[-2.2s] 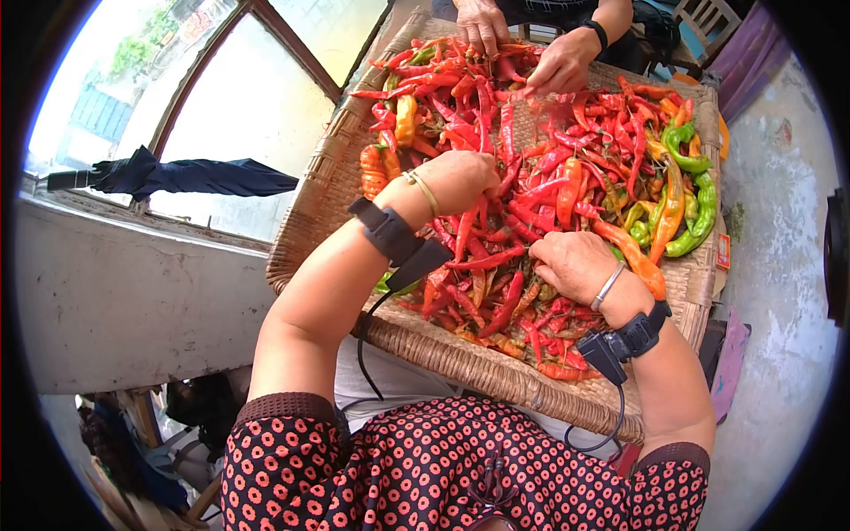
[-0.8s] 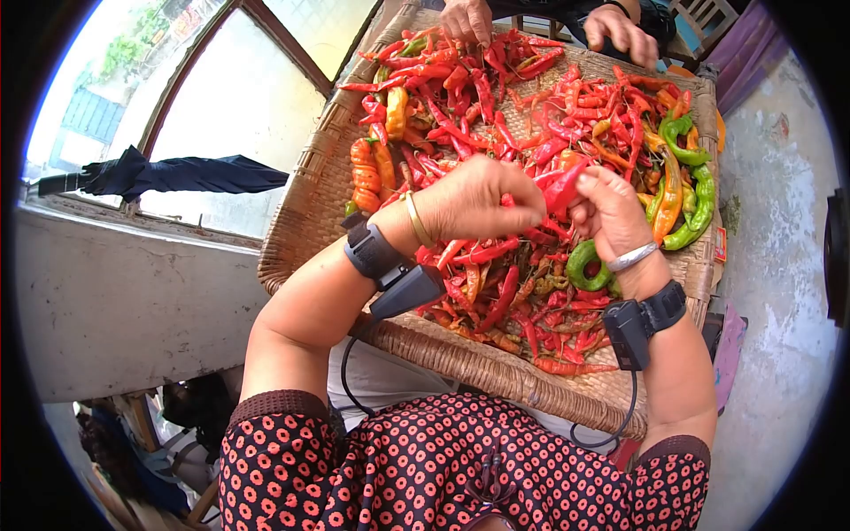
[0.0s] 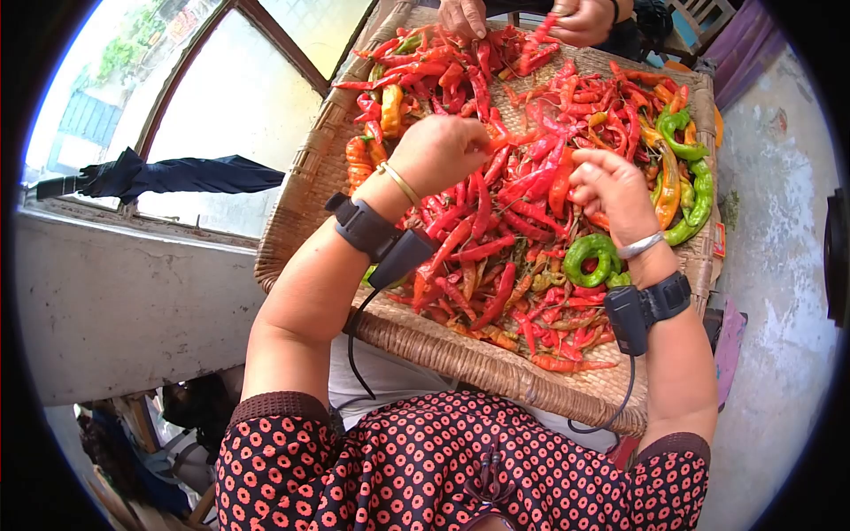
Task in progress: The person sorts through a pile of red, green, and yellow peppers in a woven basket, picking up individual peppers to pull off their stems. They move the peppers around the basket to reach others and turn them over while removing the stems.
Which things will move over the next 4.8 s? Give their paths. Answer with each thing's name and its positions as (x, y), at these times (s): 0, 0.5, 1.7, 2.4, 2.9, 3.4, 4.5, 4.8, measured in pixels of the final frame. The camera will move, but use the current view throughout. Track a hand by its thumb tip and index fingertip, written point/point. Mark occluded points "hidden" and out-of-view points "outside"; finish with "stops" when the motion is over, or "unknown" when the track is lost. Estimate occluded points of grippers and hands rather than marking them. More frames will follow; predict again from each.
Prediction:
left hand: (481, 154)/(482, 146) (526, 198)/(531, 183) (496, 220)/(501, 211) (495, 207)/(489, 201) (499, 188)/(503, 169) (512, 196)/(508, 193) (483, 218)/(486, 213) (494, 200)/(505, 190)
right hand: (584, 168)/(574, 156) (527, 241)/(525, 229) (521, 245)/(513, 220) (531, 228)/(525, 223) (521, 250)/(520, 235) (573, 208)/(561, 205) (549, 222)/(544, 213) (562, 211)/(558, 199)

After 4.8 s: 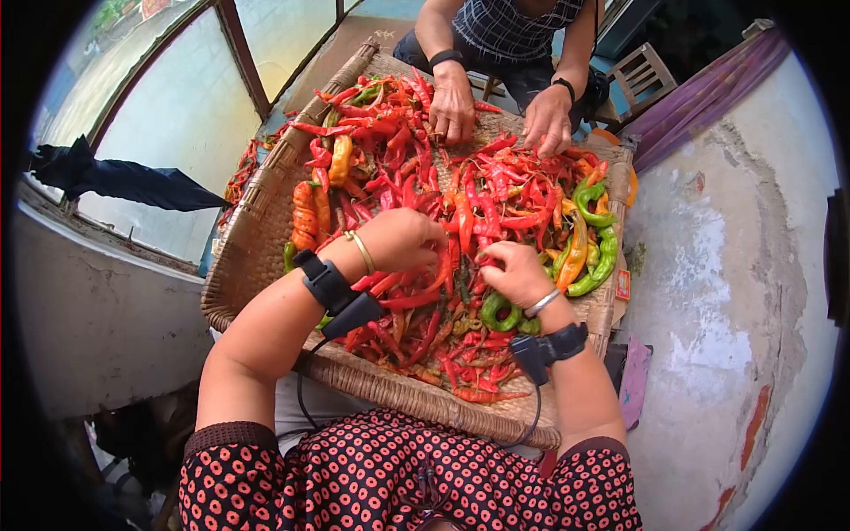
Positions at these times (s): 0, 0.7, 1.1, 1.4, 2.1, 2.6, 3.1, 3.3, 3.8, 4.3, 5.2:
long glossy red pepper: (490, 219) (491, 253) (484, 240) (505, 223) (485, 217) stops
curved orange-red pepper: hidden hidden hidden hidden hidden (472, 250) (471, 250) (480, 263) (459, 290) (455, 300) hidden
left hand: (428, 257)/(438, 249) (441, 243)/(454, 218) (454, 219)/(453, 230) (438, 164)/(448, 153) (453, 244)/(458, 212) (455, 255)/(455, 248) (457, 281)/(458, 276) (466, 287)/(467, 281) (444, 268)/(441, 261) (463, 276)/(462, 265) (464, 289)/(450, 277)
right hand: (485, 270)/(481, 258) (511, 299)/(502, 286) (509, 294)/(502, 283) (514, 251)/(508, 243) (512, 251)/(513, 239) (516, 238)/(505, 233) (477, 252)/(476, 235) (482, 250)/(473, 237) (489, 245)/(484, 234) (495, 253)/(499, 230) (516, 266)/(522, 255)

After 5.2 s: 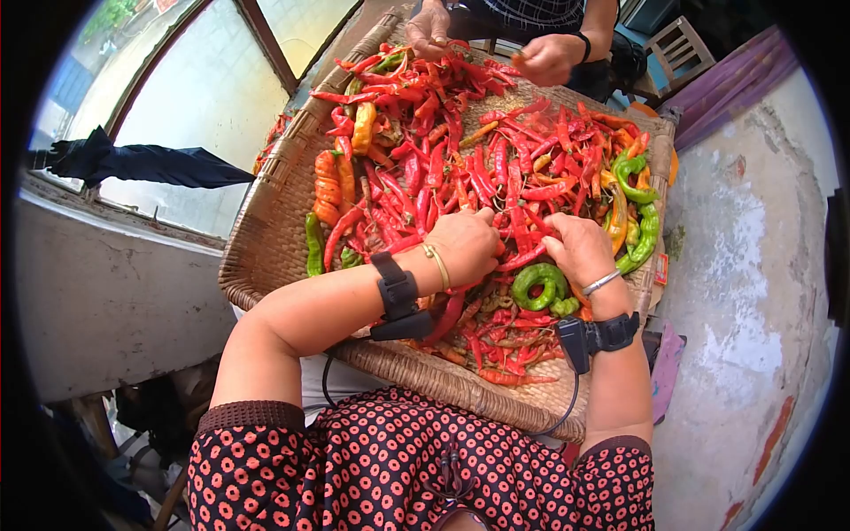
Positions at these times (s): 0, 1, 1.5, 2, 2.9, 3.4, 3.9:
broad red pepper: hidden hidden (492, 211) (488, 221) (485, 237) (514, 241) (514, 241)
left hand: (494, 263)/(480, 249) (485, 202)/(503, 178) (486, 195)/(493, 183) (476, 211)/(485, 203) (472, 237)/(478, 233) (460, 197)/(469, 163) (432, 188)/(435, 178)
right hand: (551, 241)/(557, 229) (516, 250)/(523, 240) (525, 232)/(531, 214) (504, 244)/(499, 252) (486, 260)/(478, 254) (545, 220)/(557, 185) (542, 220)/(545, 202)

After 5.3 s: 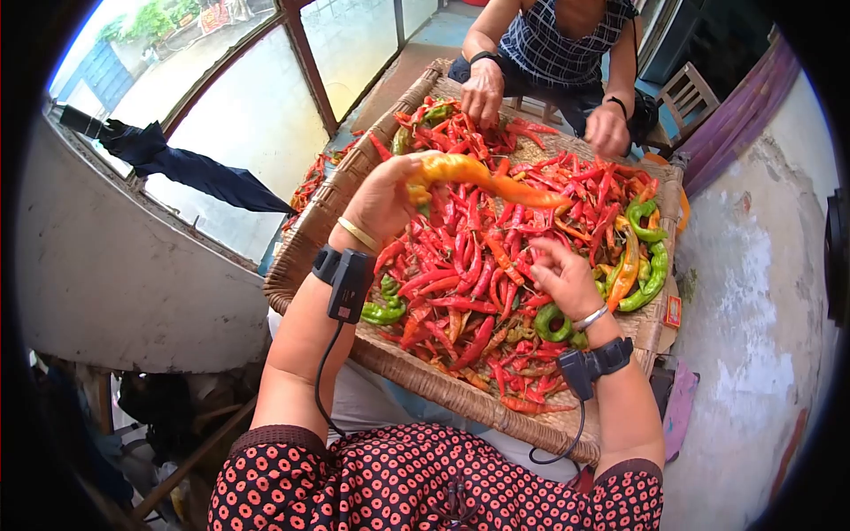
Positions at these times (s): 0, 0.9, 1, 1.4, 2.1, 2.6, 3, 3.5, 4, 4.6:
long yellow-orange pepper: (485, 178) (648, 196) (645, 202) (613, 230) stops
slender red pepper: (381, 149) (381, 149) (381, 149) (381, 149) (381, 149) (381, 149) (396, 150) (393, 155) (392, 177) (530, 256)
left hand: (414, 157)/(445, 154) (484, 232)/(475, 242) (479, 233)/(472, 238) (432, 184)/(421, 187) (418, 193)/(412, 170) (418, 198)/(410, 179) (417, 195)/(406, 177) (408, 204)/(405, 182) (403, 161)/(399, 158) (513, 276)/(516, 273)
right hand: (533, 270)/(533, 253) (667, 223)/(665, 210) (654, 223)/(656, 211) (609, 236)/(632, 221) (528, 270)/(522, 256) (522, 282)/(514, 270) unknown

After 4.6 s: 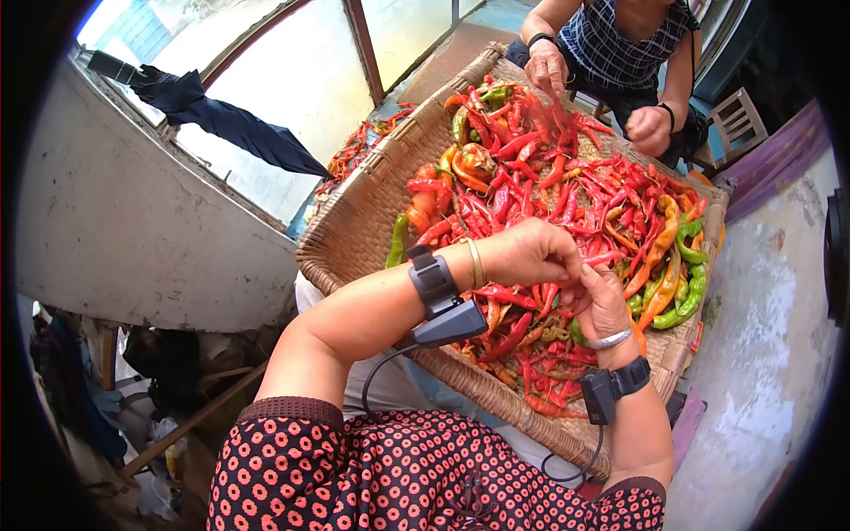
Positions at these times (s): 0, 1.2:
slender red pepper: (594, 260) (566, 231)
left hand: (566, 276)/(570, 273) (540, 224)/(538, 217)
right hand: (588, 265)/(573, 259) (592, 275)/(594, 266)

